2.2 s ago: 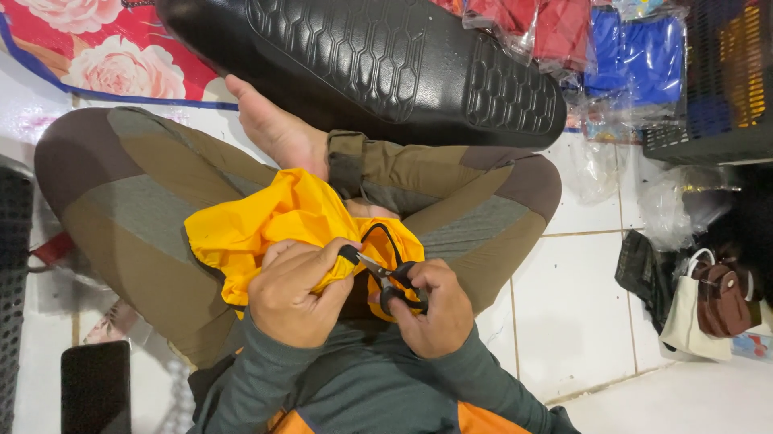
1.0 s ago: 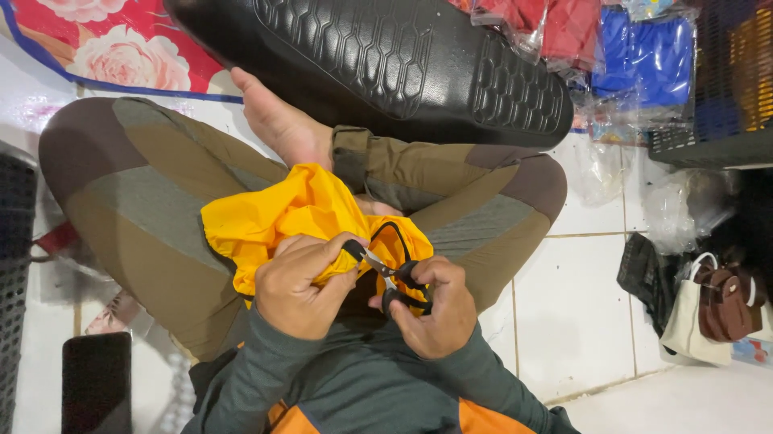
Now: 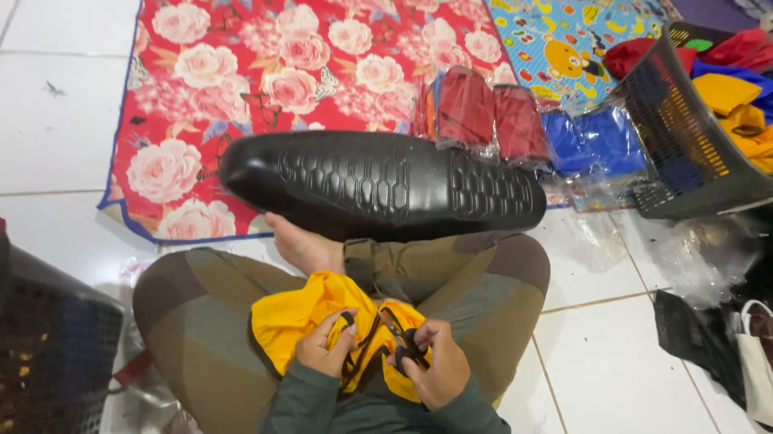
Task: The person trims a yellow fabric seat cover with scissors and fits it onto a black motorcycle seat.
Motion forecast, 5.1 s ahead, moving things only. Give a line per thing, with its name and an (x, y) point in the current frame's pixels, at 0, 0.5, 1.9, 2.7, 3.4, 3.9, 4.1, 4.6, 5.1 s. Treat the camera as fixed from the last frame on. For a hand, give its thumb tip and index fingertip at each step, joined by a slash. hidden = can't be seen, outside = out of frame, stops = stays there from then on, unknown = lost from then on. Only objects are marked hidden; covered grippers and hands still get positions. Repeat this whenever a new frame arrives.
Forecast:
yellow fabric seat cover: (326, 313) (354, 311) (343, 316) (345, 309) (347, 308) (337, 312) (326, 305) (312, 286) (307, 287)
black-handled scissors: (402, 341) (516, 252) (499, 256) (496, 258) (489, 262) (462, 277) (447, 294) (413, 315) (415, 318)
left hand: (350, 332)/(351, 314) (347, 316)/(330, 303) (352, 321)/(339, 303) (343, 311)/(347, 293) (339, 311)/(339, 293) (338, 302)/(328, 273) (337, 298)/(335, 276) (361, 313)/(349, 289) (367, 320)/(354, 299)
right hand: (398, 360)/(423, 338) (504, 260)/(531, 256) (489, 262)/(516, 252) (493, 270)/(510, 254) (487, 274)/(505, 256) (450, 294)/(489, 258) (431, 325)/(479, 268) (423, 349)/(454, 271) (431, 349)/(455, 273)

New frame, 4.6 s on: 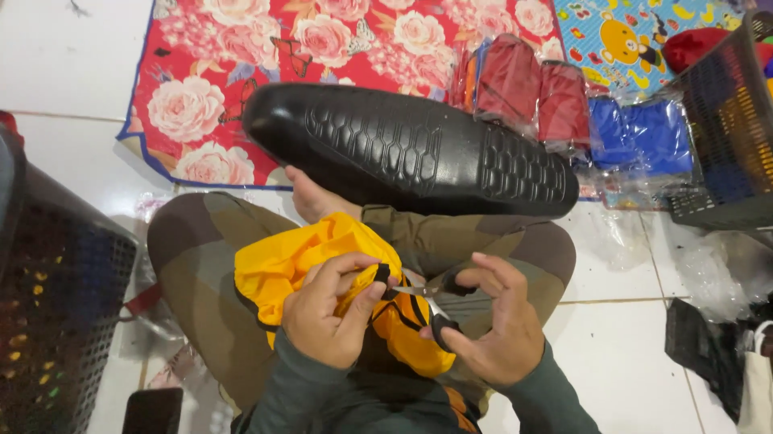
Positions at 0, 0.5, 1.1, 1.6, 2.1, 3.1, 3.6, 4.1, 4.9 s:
black-handled scissors: (431, 298) (432, 301) (430, 307) (431, 307) (435, 308) (443, 304) (428, 316) (421, 324) (423, 326)
left hand: (378, 291)/(368, 264) (384, 299)/(373, 276) (380, 300)/(378, 278) (381, 303)/(379, 282) (378, 311)/(381, 287) (379, 307)/(379, 283) (370, 308)/(377, 286) (366, 305)/(379, 287) (362, 313)/(380, 293)
right hand: (436, 334)/(482, 257) (445, 336)/(484, 260) (440, 340)/(479, 267) (438, 338)/(480, 270) (453, 329)/(470, 281) (428, 333)/(490, 287) (424, 349)/(470, 295) (426, 361)/(459, 301) (430, 351)/(461, 306)

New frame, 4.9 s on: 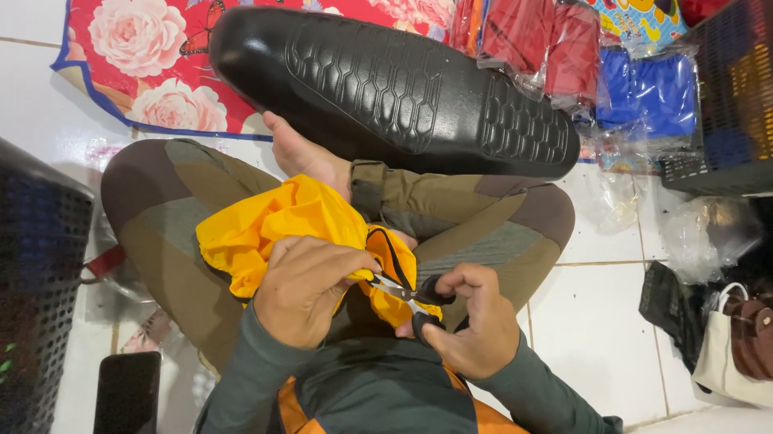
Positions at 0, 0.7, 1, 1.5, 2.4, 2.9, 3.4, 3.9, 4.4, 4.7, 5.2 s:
yellow fabric seat cover: (302, 224) (303, 225) (300, 227) (299, 227) (297, 231) (302, 235) (303, 238) (304, 240) (298, 236) (297, 238) (300, 241)
black-handled scissors: (413, 298) (410, 302) (410, 301) (408, 305) (406, 307) (405, 306) (401, 308) (401, 307) (420, 291) (419, 292) (430, 278)
left hand: (350, 287)/(371, 265) (343, 293)/(369, 274) (342, 293)/(369, 275) (341, 295)/(366, 279) (337, 302)/(363, 284) (340, 304)/(363, 288) (349, 309)/(365, 296) (348, 308)/(365, 297) (351, 289)/(359, 262) (357, 293)/(365, 268) (362, 306)/(376, 284)
right hand: (419, 323)/(455, 279) (417, 327)/(449, 289) (410, 323)/(447, 292) (426, 329)/(445, 296) (422, 331)/(445, 296) (421, 327)/(446, 296) (409, 323)/(438, 300) (407, 319)/(433, 306) (412, 315)/(464, 281) (407, 317)/(465, 286) (410, 297)/(461, 264)

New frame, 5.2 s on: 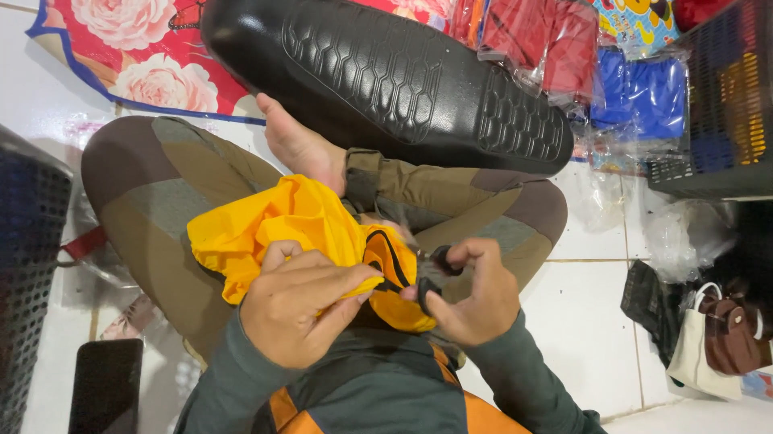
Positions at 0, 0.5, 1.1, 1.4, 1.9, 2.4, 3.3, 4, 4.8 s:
yellow fabric seat cover: (297, 231) (297, 234) (297, 237) (296, 235) (296, 235) (296, 232) (283, 236) (302, 237) (315, 231)
black-handled scissors: (426, 271) (417, 288) (452, 238) (418, 291) (445, 248) (419, 291) (407, 290) (453, 272) (427, 285)
left hand: (360, 299)/(376, 277) (358, 289)/(363, 267) (359, 293)/(365, 273) (362, 287)/(360, 267) (361, 291)/(363, 273) (359, 287)/(359, 266) (356, 279)/(356, 251) (381, 284)/(384, 266) (377, 283)/(377, 260)
right hand: (406, 290)/(459, 258) (409, 317)/(459, 280) (429, 269)/(486, 239) (409, 324)/(460, 281) (424, 282)/(478, 247) (426, 319)/(459, 282) (390, 330)/(434, 281) (426, 319)/(474, 263) (411, 321)/(463, 274)

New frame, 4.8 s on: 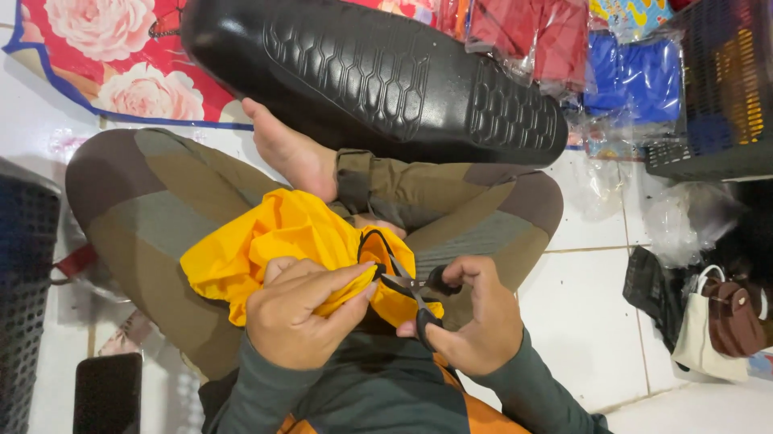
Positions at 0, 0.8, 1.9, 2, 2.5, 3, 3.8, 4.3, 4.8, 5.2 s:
yellow fabric seat cover: (300, 244) (296, 244) (287, 246) (284, 247) (283, 246) (283, 246) (283, 246) (282, 244) (279, 245) (276, 245)
black-handled scissors: (418, 291) (407, 290) (413, 285) (411, 281) (406, 279) (402, 279) (405, 284) (402, 279) (399, 277) (395, 278)
left hand: (365, 294)/(364, 270) (359, 288)/(353, 269) (356, 295)/(355, 276) (356, 292)/(352, 275) (349, 292)/(348, 275) (350, 292)/(349, 271) (353, 293)/(352, 274) (354, 293)/(343, 279) (352, 293)/(340, 279) (349, 290)/(334, 277)
right hand: (404, 327)/(453, 278) (392, 331)/(438, 279) (414, 294)/(441, 274) (434, 294)/(439, 274) (428, 288)/(435, 278) (389, 308)/(446, 268) (394, 296)/(434, 273) (412, 276)/(429, 269) (421, 269)/(426, 269) (424, 265)/(427, 279)

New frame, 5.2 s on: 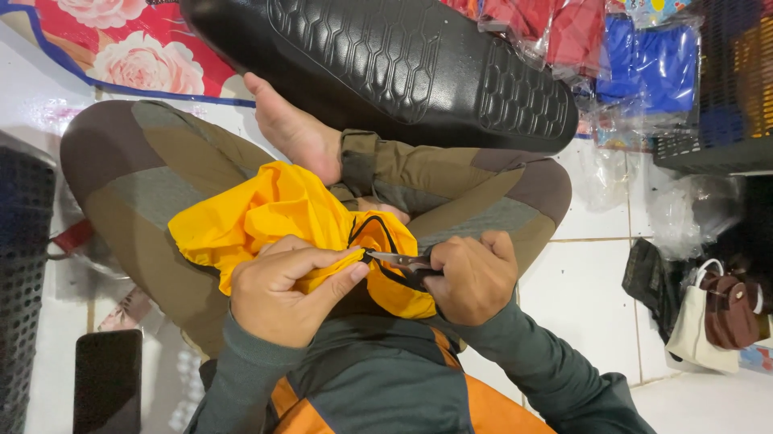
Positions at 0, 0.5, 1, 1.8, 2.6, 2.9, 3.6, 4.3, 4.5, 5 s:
yellow fabric seat cover: (285, 223) (297, 219) (309, 218) (299, 233) (303, 229) (301, 229) (317, 218) (311, 238) (282, 226) (276, 222)
black-handled scissors: (406, 262) (447, 254) (448, 273) (422, 279) (436, 273) (439, 267) (472, 263) (515, 295) (508, 298) (507, 305)
left hand: (360, 272)/(345, 259) (360, 267)/(360, 244) (360, 260)/(367, 240) (365, 276)/(363, 269) (363, 269)/(367, 265) (362, 268)/(370, 262) (333, 249)/(343, 245) (197, 216)/(204, 207) (151, 223)/(152, 209) (145, 213)/(136, 184)
right hand: (436, 249)/(439, 263) (415, 289)/(483, 241) (423, 287)/(472, 249) (398, 281)/(439, 244) (397, 286)/(447, 243) (407, 281)/(451, 242) (438, 279)/(483, 231) (527, 301)/(528, 299) (510, 307)/(510, 301) (546, 238)/(554, 238)

